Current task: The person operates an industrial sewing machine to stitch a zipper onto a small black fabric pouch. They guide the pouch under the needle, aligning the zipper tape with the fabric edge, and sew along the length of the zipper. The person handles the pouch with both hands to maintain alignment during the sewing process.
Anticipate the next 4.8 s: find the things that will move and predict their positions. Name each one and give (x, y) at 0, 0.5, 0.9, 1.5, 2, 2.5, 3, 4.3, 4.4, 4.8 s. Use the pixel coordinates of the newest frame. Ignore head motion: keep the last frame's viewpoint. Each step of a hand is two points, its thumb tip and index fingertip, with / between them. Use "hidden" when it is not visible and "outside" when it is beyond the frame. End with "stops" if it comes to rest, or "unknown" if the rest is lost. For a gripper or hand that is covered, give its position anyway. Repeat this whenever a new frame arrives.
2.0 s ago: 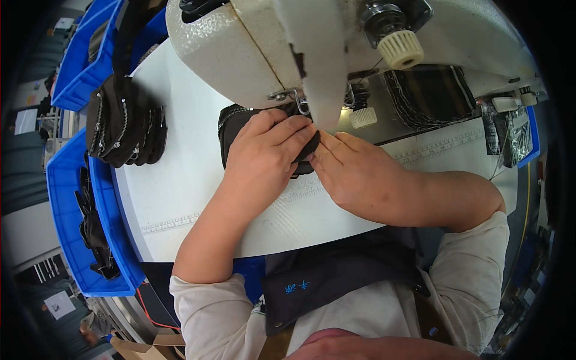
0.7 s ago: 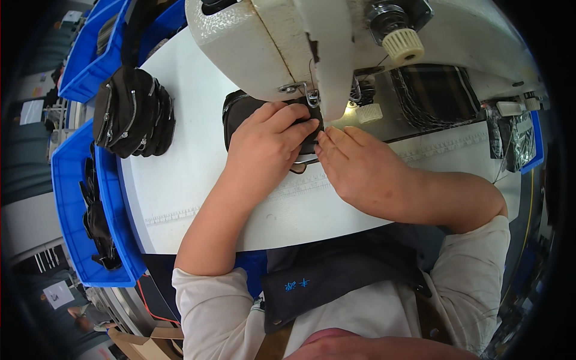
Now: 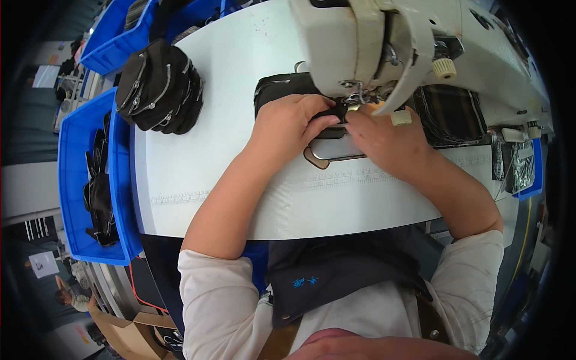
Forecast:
black zippered fabric pouch: (299, 101) (323, 97) (320, 89) (319, 88) (327, 87) (329, 90) (323, 85) (304, 108) (303, 107) (301, 100)
left hand: (333, 121)/(326, 109) (352, 113)/(347, 94) (358, 101)/(358, 93) (361, 101)/(356, 94) (359, 95)/(365, 89) (361, 99)/(366, 93) (360, 92)/(366, 87) (325, 134)/(325, 107) (324, 129)/(321, 103) (322, 119)/(326, 99)
right hand: (354, 132)/(356, 125) (370, 97)/(368, 87) (374, 91)/(368, 81) (371, 93)/(368, 86) (379, 92)/(375, 80) (376, 98)/(373, 86) (380, 92)/(370, 92) (355, 127)/(358, 116) (354, 127)/(357, 117) (350, 118)/(353, 113)

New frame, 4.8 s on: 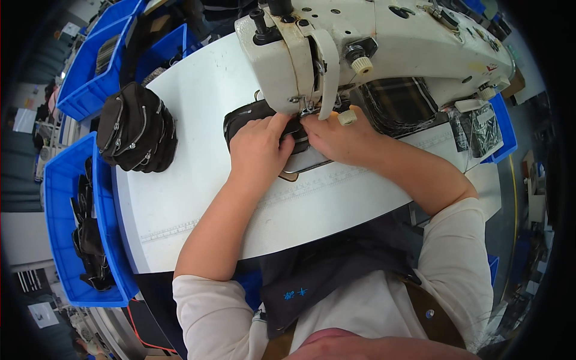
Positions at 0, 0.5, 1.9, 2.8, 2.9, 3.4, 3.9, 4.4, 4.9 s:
black zippered fabric pouch: (265, 124) (266, 124) (265, 126) (264, 133) (261, 131) (262, 131) (262, 130) (262, 138) (265, 138)
left hand: (287, 137)/(287, 118) (288, 138)/(291, 125) (288, 135)/(294, 129) (294, 149)/(293, 133) (293, 145)/(293, 127) (289, 141)/(293, 126) (291, 138)/(295, 127) (283, 144)/(292, 137) (286, 146)/(297, 135)
right hand: (311, 132)/(313, 127) (310, 132)/(310, 129) (311, 139)/(310, 135) (310, 140)/(299, 127) (308, 141)/(303, 131) (308, 140)/(306, 130) (310, 140)/(304, 134) (321, 170)/(314, 160) (327, 170)/(321, 161)

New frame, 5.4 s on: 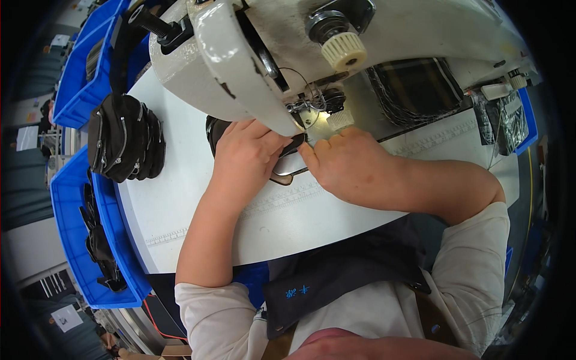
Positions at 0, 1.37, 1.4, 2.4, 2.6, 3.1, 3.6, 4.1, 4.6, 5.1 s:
black zippered fabric pouch: (256, 135) (245, 127) (245, 126) (243, 128) (243, 128) (252, 148) (249, 148) (251, 148) (256, 152) (263, 151)
left hand: (280, 142)/(292, 129) (284, 123)/(282, 113) (283, 123)/(281, 113) (281, 122)/(280, 112) (281, 125)/(277, 112) (287, 159)/(288, 134) (282, 153)/(286, 135) (281, 138)/(288, 124) (284, 141)/(291, 124) (297, 176)/(292, 126)
right hand: (330, 168)/(321, 157) (322, 153)/(306, 135) (322, 152)/(306, 135) (317, 147)/(300, 130) (318, 148)/(303, 132) (321, 157)/(314, 144) (319, 157)/(313, 144) (322, 157)/(315, 143) (323, 157)/(317, 147) (329, 153)/(310, 141)

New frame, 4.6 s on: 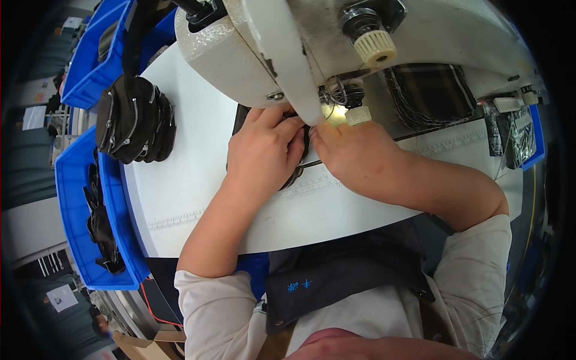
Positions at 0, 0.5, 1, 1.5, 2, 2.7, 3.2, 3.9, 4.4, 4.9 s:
black zippered fabric pouch: (268, 142) (274, 141) (265, 141) (264, 139) (274, 139) (280, 144) (282, 145) (286, 149) (284, 145) (279, 131)
left hand: (296, 133)/(305, 116) (307, 169)/(306, 119) (295, 143)/(305, 121) (293, 137)/(307, 117) (305, 146)/(310, 118) (298, 176)/(297, 118) (289, 162)/(301, 124) (296, 160)/(307, 136) (300, 164)/(314, 136) (304, 144)/(309, 119)
right hand: (334, 153)/(329, 141) (341, 149)/(323, 136) (332, 147)/(317, 134) (332, 147)/(317, 134) (338, 146)/(326, 139) (342, 156)/(315, 143) (329, 183)/(324, 170) (342, 187)/(342, 172) (340, 189)/(340, 174) (337, 165)/(334, 154)

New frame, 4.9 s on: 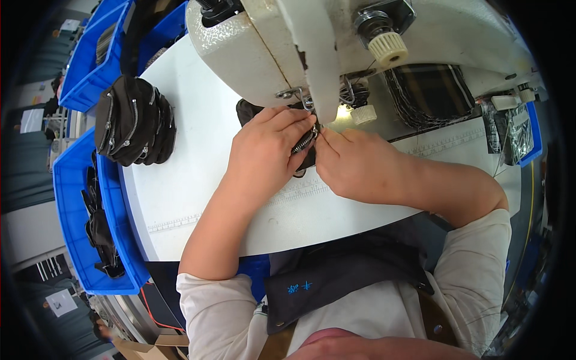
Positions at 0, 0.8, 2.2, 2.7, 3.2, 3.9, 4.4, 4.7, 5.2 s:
black zippered fabric pouch: (281, 131) (286, 134) (273, 132) (271, 127) (273, 129) (264, 125) (262, 123) (260, 121) (258, 123)
left hand: (305, 144)/(311, 119) (278, 145)/(280, 139) (302, 158)/(320, 135) (301, 138)/(313, 120) (301, 144)/(313, 126) (300, 132)/(306, 119) (298, 133)/(307, 121) (301, 132)/(309, 119) (298, 134)/(298, 115)
right hand: (339, 165)/(335, 154) (332, 167)/(330, 159) (342, 174)/(333, 156) (336, 168)/(329, 154) (335, 171)/(330, 156) (328, 160)/(324, 144) (326, 163)/(322, 146) (328, 162)/(324, 147) (327, 155)/(320, 138)

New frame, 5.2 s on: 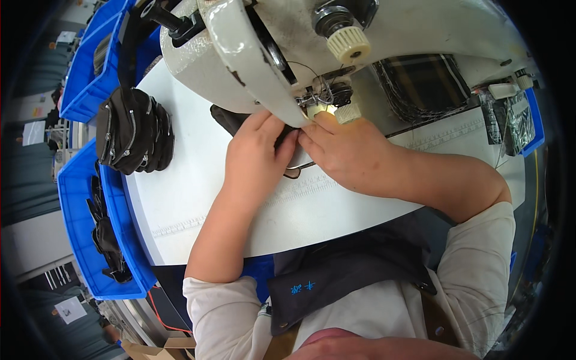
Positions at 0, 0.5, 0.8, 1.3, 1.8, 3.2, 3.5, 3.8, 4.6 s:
black zippered fabric pouch: (252, 126) (263, 124) (264, 120) (268, 122) (265, 113) (259, 118) (259, 114) (263, 112) (257, 116)
left hand: (292, 135)/(291, 116) (291, 150)/(269, 142) (270, 131)/(267, 126) (264, 122)/(263, 108) (262, 130)/(269, 114) (282, 132)/(282, 124) (275, 142)/(271, 134) (276, 134)/(267, 122) (282, 127)/(295, 113)
right hand: (323, 154)/(315, 137) (324, 160)/(307, 144) (323, 157)/(303, 139) (321, 157)/(300, 139) (324, 158)/(301, 143) (325, 141)/(308, 126) (323, 126)/(298, 107) (310, 120)/(299, 111) (314, 146)/(311, 130)

